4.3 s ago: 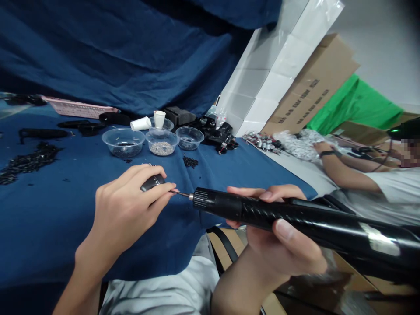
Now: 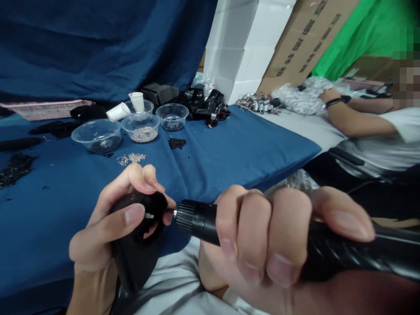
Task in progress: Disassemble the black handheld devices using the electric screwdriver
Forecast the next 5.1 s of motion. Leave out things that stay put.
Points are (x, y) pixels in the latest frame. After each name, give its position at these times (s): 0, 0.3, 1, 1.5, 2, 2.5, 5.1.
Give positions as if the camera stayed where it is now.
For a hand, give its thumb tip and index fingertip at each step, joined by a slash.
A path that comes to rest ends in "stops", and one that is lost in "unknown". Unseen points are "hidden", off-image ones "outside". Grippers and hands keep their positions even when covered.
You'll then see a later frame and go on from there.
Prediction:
black electric screwdriver: (299, 204) (295, 178) (237, 142) (289, 176) (295, 178) (290, 173) (342, 232)
black handheld device: (139, 238) (133, 206) (134, 202) (146, 201) (133, 195) (138, 195) (150, 238)
left hand: (150, 207)/(147, 192) (151, 168)/(147, 170) (161, 179)/(162, 185) (168, 189)/(165, 174) (160, 193)/(164, 190) (160, 192)/(167, 190) (139, 173)/(159, 202)

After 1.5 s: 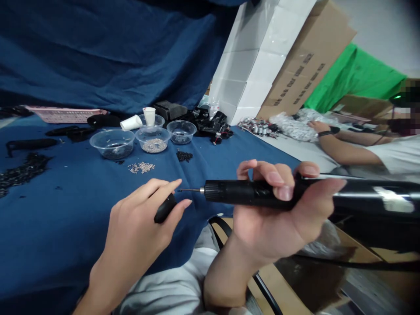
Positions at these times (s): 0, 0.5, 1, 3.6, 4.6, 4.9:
black electric screwdriver: (299, 194) (304, 196) (299, 192) (344, 239) (240, 149) (223, 139)
black handheld device: (163, 208) (153, 201) (158, 202) (178, 241) (45, 168) (58, 173)
left hand: (184, 199)/(181, 185) (177, 202)/(181, 199) (176, 201)/(184, 199) (172, 182)/(182, 209) (115, 164)/(96, 168) (102, 167)/(93, 157)
right hand: (341, 168)/(309, 182) (360, 174)/(317, 183) (344, 170)/(311, 179) (341, 197)/(329, 230) (227, 132)/(235, 142) (210, 123)/(218, 132)

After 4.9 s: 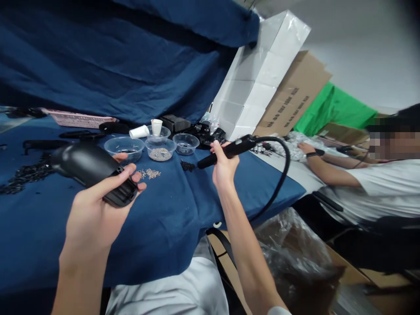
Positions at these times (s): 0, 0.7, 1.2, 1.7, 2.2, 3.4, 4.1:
black electric screwdriver: (226, 153) (259, 172) (274, 193) (275, 193) (278, 194) (283, 196) (300, 207)
black handheld device: (95, 171) (151, 177) (159, 179) (160, 179) (161, 185) (169, 188) (176, 185)
left hand: (129, 169)/(121, 159) (184, 181)/(175, 172) (194, 187)/(186, 178) (194, 189)/(187, 179) (194, 196)/(190, 190) (199, 201)/(194, 193) (206, 202)/(192, 191)
right hand: (216, 139)/(222, 147) (264, 153)/(257, 162) (296, 176)/(280, 182) (296, 177)/(282, 184) (291, 176)/(277, 185) (294, 177)/(282, 187) (314, 183)/(303, 197)

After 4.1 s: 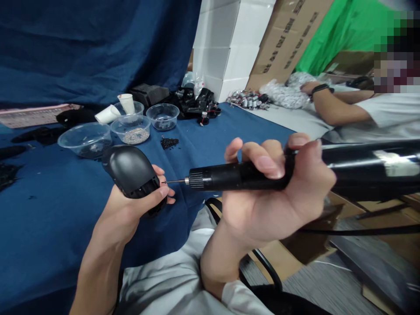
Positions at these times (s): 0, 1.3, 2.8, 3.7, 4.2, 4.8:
black electric screwdriver: (292, 171) hidden (316, 243) (297, 238) (307, 236) (299, 228)
black handheld device: (134, 174) (167, 185) (149, 186) (141, 187) (148, 177) (160, 174)
left hand: (176, 185)/(160, 175) (198, 203)/(190, 189) (170, 178)/(165, 173) (168, 174)/(155, 171) (182, 207)/(169, 174) (187, 212)/(181, 182)

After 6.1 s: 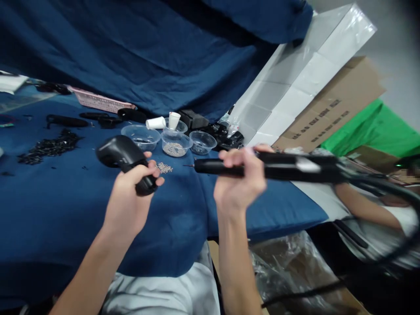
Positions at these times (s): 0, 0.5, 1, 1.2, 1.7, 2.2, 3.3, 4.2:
black electric screwdriver: (266, 166) (210, 146) (227, 153) (227, 159) (266, 195) (264, 196) (300, 221) (313, 233)
black handheld device: (128, 160) (99, 153) (112, 154) (122, 156) (133, 157) (153, 163) (169, 173) (172, 174)
left hand: (158, 167)/(152, 157) (131, 160)/(124, 148) (141, 159)/(137, 146) (153, 159)/(148, 148) (162, 162)/(157, 155) (182, 170)/(176, 160) (208, 187)/(195, 173) (214, 196)/(202, 184)
right hand: (242, 150)/(255, 154) (192, 139)/(201, 141) (209, 139)/(215, 145) (210, 145)/(216, 157) (260, 175)/(262, 185) (260, 176)/(258, 190) (330, 206)/(311, 213) (349, 222)/(328, 229)

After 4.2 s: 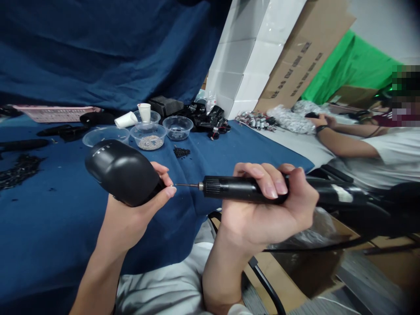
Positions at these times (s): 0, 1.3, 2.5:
black electric screwdriver: (279, 191) (298, 202) (284, 194)
black handheld device: (125, 173) (111, 197) (109, 198)
left hand: (178, 182)/(166, 173) (176, 219)/(158, 179) (176, 218)/(160, 180)
right hand: (306, 171)/(293, 182) (307, 177)/(297, 185) (283, 172)/(272, 199)

